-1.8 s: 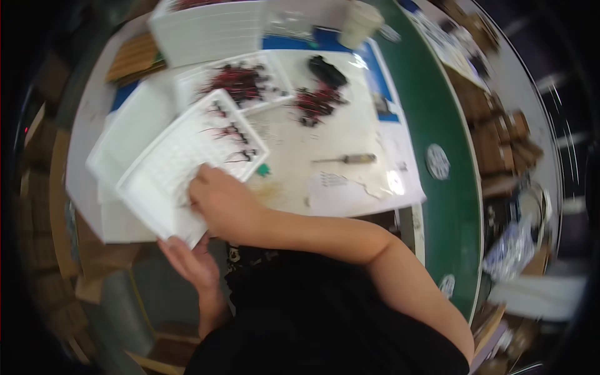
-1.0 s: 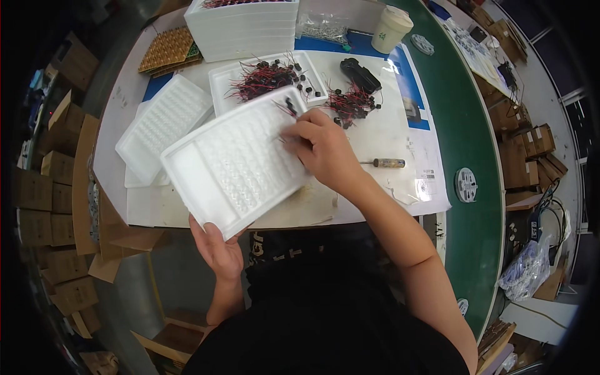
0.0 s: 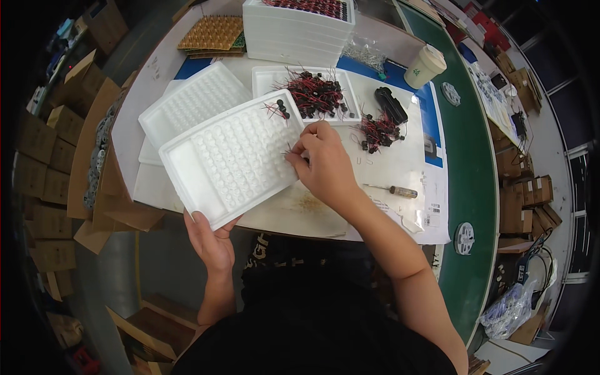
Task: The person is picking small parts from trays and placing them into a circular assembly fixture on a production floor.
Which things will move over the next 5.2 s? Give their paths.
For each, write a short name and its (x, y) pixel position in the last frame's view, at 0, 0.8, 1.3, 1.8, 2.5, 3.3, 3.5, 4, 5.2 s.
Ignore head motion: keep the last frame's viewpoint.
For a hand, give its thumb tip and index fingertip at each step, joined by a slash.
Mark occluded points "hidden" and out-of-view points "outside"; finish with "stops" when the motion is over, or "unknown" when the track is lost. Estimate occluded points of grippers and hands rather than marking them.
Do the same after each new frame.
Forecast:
white foam tray: (234, 159) (243, 169) (233, 160) (214, 154) (175, 90) (182, 98) stops
foam tray heaped with wired parts: (307, 94) (307, 94) (307, 94) (307, 94) (307, 94) (297, 98) (305, 97) (304, 100) (196, 31)
round grey plastic base: (454, 324) (454, 324) (454, 324) (454, 324) (454, 324) (490, 283) (482, 253) (463, 209) hidden
small bunch of wired black parts: (282, 109) (277, 116) (309, 78) hidden hidden hidden hidden hidden hidden
left hand: (192, 211)/(194, 188) (201, 215)/(194, 195) (193, 210)/(191, 193) (178, 208)/(165, 191) (177, 131)/(154, 126) (281, 83)/(273, 50) (281, 124)/(288, 54) (274, 136)/(295, 59) (206, 51)/(164, 25)
right hand: (292, 159)/(298, 149) (277, 122)/(276, 107) (294, 79)/(295, 76) (308, 64)/(313, 50) (438, 301)/(452, 294) (475, 289)/(497, 280) (466, 264)/(484, 250) (449, 229)/(467, 207) unknown

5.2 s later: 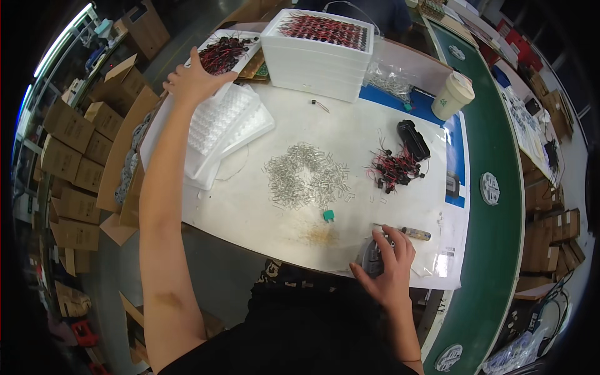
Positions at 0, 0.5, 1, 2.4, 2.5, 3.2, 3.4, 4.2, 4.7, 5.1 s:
screwdriver: (406, 232) (406, 232) (403, 227) (465, 369) (475, 353) (486, 185) (448, 170) (383, 195) (401, 201) (382, 206)
small green plastic cap: (328, 216) (328, 216) hidden hidden hidden hidden (332, 226) (355, 230) (345, 226) (346, 226)
round grey plastic base: hidden (374, 247) (371, 242) (364, 240) (364, 240) (364, 240) (364, 240) (367, 241) (358, 239) (356, 240)
round grey plastic base: (448, 358) (448, 358) (448, 358) (457, 366) (468, 352) (480, 200) (446, 188) (449, 192) stops
round grey plastic base: (489, 188) (489, 188) (489, 188) (489, 188) (489, 188) (473, 207) (440, 196) (442, 201) stops
left hand: (231, 77)/(192, 48) (234, 66)/(197, 42) (353, 258)/(368, 221) (326, 224)/(336, 215) (325, 223)/(334, 215) (328, 227)/(335, 219) (333, 227)/(339, 218) (352, 236)/(358, 222) (344, 234)/(348, 219) (345, 233)/(349, 218)

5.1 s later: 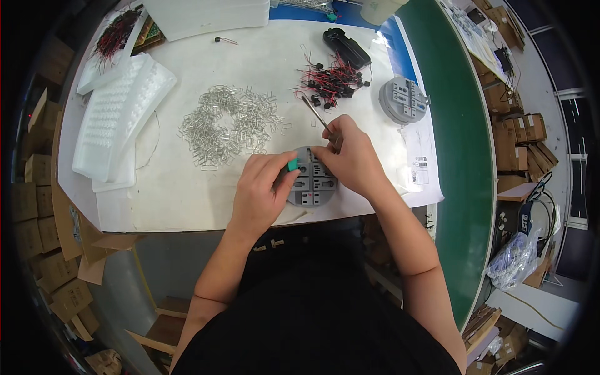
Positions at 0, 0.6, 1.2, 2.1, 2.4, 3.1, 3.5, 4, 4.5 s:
screwdriver: (328, 130) (332, 176) (336, 164) (245, 21) (376, 144) (386, 199) (352, 194) (360, 184) (351, 180)
small green plastic cap: (292, 165) (295, 161) (317, 161) stops
black part with red and black wires: (218, 39) (218, 39) (218, 39) (221, 45) (321, 152) (341, 193) (332, 191) (326, 189) (322, 188)
left hand: (294, 174)/(293, 155) (297, 169)/(297, 152) (315, 168)/(315, 157) (305, 163)/(297, 136) (298, 155)/(308, 142) (329, 193)/(332, 194) (316, 197)/(313, 191) (311, 193)/(312, 183) (313, 194)/(312, 173)
right hand: (314, 147)/(326, 137) (322, 171)/(320, 160) (326, 161)/(327, 145) (229, 43)/(225, 38) (326, 157)/(321, 139) (342, 200)/(342, 186) (336, 196)/(334, 185) (338, 184)/(334, 176) (334, 176)/(321, 175)

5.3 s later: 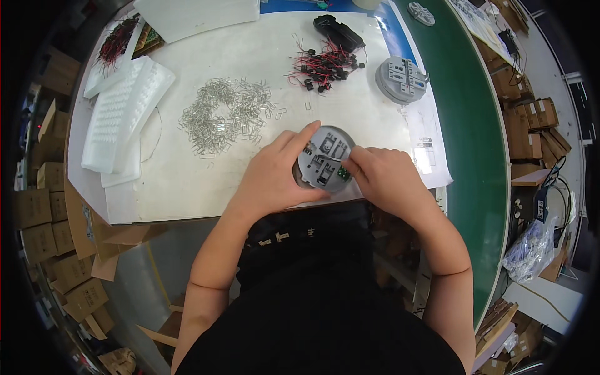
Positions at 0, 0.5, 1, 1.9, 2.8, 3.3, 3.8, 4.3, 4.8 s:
screwdriver: (343, 162) (334, 166) (325, 165) (368, 167) (431, 71) (334, 121) (316, 95) (335, 102) (322, 117)
small green plastic cap: hidden hidden hidden hidden (293, 159) (277, 135) (276, 146) (278, 131) (280, 136)
round grey plastic base: (324, 158) (326, 159) (324, 158) (328, 159) (442, 53) stops
round grey plastic base: (402, 78) (402, 78) (402, 78) (402, 78) (395, 78) (315, 162) (306, 159) (305, 166) (307, 167)
left hand: (326, 193)/(316, 130) (332, 198)/(313, 131) (334, 196)/(314, 130) (318, 189)/(308, 134) (295, 177)/(296, 163) (307, 187)/(289, 134) (301, 185)/(285, 136) (295, 174)/(289, 140) (298, 175)/(290, 145)
right hand: (345, 162)/(360, 168) (335, 168)/(351, 176) (332, 168)/(346, 175) (330, 190)/(337, 176) (430, 76)/(433, 81) (325, 126)/(327, 118) (308, 107)/(314, 105) (318, 124)/(325, 118) (311, 142)/(321, 130)

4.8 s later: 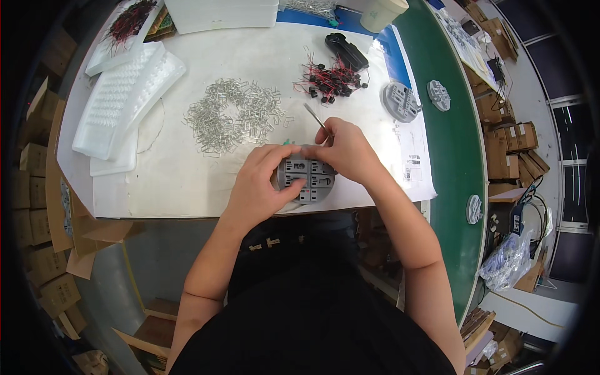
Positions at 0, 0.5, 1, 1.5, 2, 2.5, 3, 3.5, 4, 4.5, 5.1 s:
screwdriver: (324, 128) (324, 174) (319, 154) (332, 186) (325, 181) (327, 184) (335, 172) (375, 112) (381, 166) (371, 174) (370, 174)
small green plastic cap: (287, 142) (299, 151) (298, 147) (306, 148) (300, 145) (310, 149) (313, 150) stops
round grey plastic base: (306, 175) (306, 174) (305, 174) (306, 174) (302, 173) (307, 174) (307, 176) (311, 176) (321, 178) stops
black part with red and black wires: hidden hidden hidden hidden hidden hidden hidden (362, 103) (342, 154) (335, 158) (336, 177)
left hand: (299, 182)/(295, 152) (295, 158)/(293, 140) (295, 160)/(293, 142) (296, 156)/(301, 140) (294, 152)/(296, 138) (302, 156)/(303, 144) (307, 159)/(305, 149) (316, 157)/(315, 132) (334, 157)/(332, 150) (326, 158)/(325, 157) (326, 178)/(324, 171)
right hand: (312, 151)/(322, 141) (319, 169)/(316, 159) (319, 161)/(314, 151) (322, 180)/(316, 159) (319, 181)/(310, 152) (317, 178)/(321, 162) (326, 165)/(330, 151) (363, 109)/(361, 103) (343, 159)/(343, 145) (334, 166)/(339, 151) (338, 177)/(336, 168)

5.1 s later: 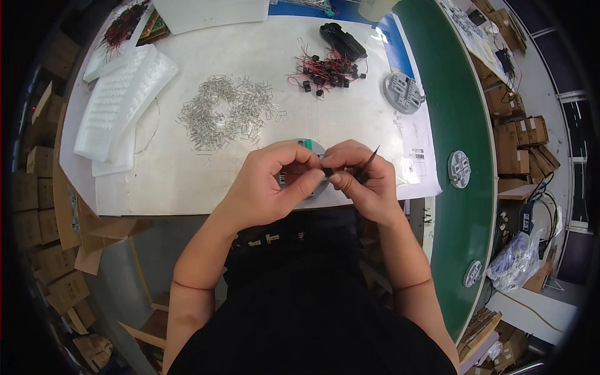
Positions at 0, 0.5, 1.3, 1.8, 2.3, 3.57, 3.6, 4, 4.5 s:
screwdriver: (364, 169) (331, 180) (372, 152) (408, 148) (325, 164) (315, 167) (314, 166) (311, 164) (356, 163)
round grey plastic base: (305, 167) (309, 168) (305, 167) (313, 163) (318, 160) stops
black part with red and black wires: (327, 172) (320, 174) (324, 171) (311, 164) (299, 158) stops
left hand: (317, 174)/(315, 166) (302, 180)/(303, 171) (314, 178)/(314, 164) (324, 188)/(330, 142) (308, 195)/(300, 135) (305, 199)/(304, 134) (305, 199)/(304, 134) (305, 196)/(304, 134) (299, 191)/(297, 137)
right hand: (329, 173)/(327, 163) (338, 179)/(332, 172) (356, 140)/(340, 162) (428, 123)/(389, 142) (327, 164)/(344, 174) (320, 167)/(333, 176) (319, 168)/(332, 177) (320, 166)/(337, 178) (330, 176)/(339, 176)

